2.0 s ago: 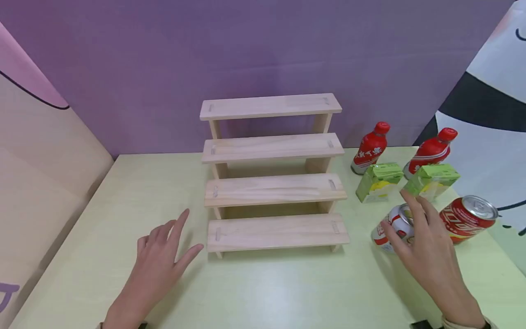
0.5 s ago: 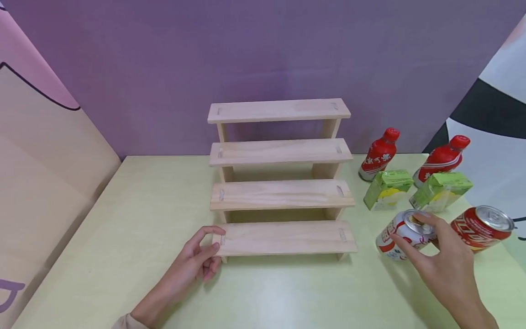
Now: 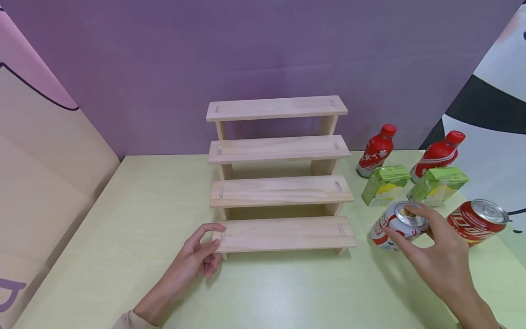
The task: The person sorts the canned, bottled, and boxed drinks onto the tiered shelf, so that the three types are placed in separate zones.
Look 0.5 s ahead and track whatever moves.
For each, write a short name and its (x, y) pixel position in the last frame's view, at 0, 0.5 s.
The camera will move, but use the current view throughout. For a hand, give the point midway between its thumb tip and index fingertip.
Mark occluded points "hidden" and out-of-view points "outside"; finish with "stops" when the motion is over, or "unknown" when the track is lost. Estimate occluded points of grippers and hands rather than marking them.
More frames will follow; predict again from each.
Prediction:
white Coca-Cola can: (397, 226) (398, 215)

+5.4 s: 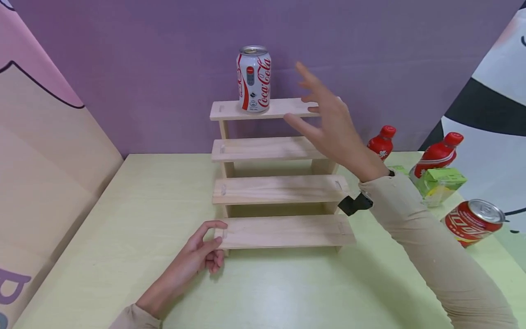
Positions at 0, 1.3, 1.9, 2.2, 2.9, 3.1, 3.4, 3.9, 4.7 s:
red Coca-Cola can: (473, 222) (473, 222) (473, 222) (473, 222) (473, 222) (458, 223) (456, 223) (455, 222) (454, 220)
right hand: (300, 95) (370, 172) (408, 192) (435, 195) (477, 204) (481, 208) (473, 207) (468, 210) (466, 208)

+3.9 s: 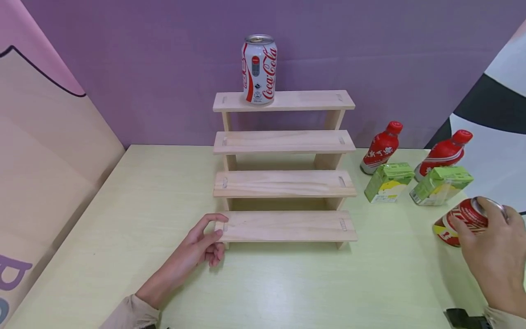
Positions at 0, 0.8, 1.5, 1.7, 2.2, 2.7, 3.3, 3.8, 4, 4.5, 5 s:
red Coca-Cola can: (464, 221) (463, 219) (456, 210) (457, 207) (452, 192) (443, 163) (418, 126) (391, 102) (382, 93) (365, 74) (341, 70)
right hand: (474, 209) (472, 208) (464, 197) (461, 195) (454, 178) (441, 150) (420, 117) (395, 90) (387, 79) (372, 55) (347, 50)

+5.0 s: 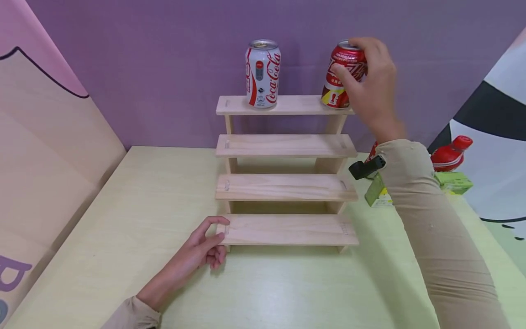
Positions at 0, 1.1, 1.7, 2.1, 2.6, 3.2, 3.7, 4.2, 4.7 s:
right hand: (349, 56) (356, 67) (381, 89) (388, 121) (393, 144) (396, 154) (391, 164) (389, 179) (387, 178)

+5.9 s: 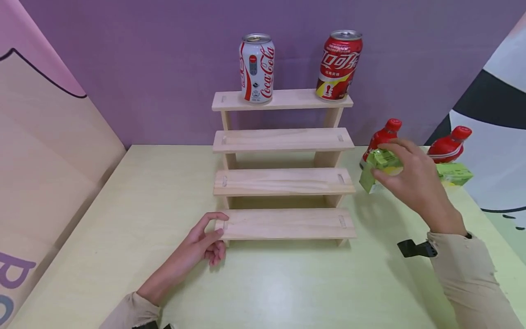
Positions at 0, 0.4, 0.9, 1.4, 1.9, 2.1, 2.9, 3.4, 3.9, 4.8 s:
green juice carton: (381, 170) (388, 163) (385, 159) (368, 154) (330, 152) (316, 146) (267, 119) (260, 119) stops
right hand: (382, 160) (393, 152) (392, 149) (374, 144) (335, 142) (322, 135) (268, 106) (259, 106) (260, 116) (280, 143)

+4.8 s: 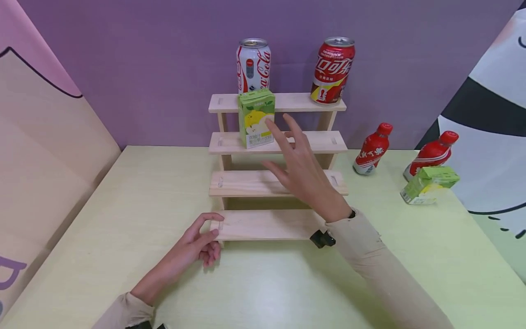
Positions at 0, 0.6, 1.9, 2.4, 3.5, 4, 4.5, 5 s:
green juice carton: (430, 186) (430, 186) (430, 186) (430, 186) (421, 183) (423, 184) (419, 183) (411, 180)
right hand: (276, 144) (305, 159) (388, 148) (411, 149) (430, 168) (431, 177) (424, 175) (415, 171)

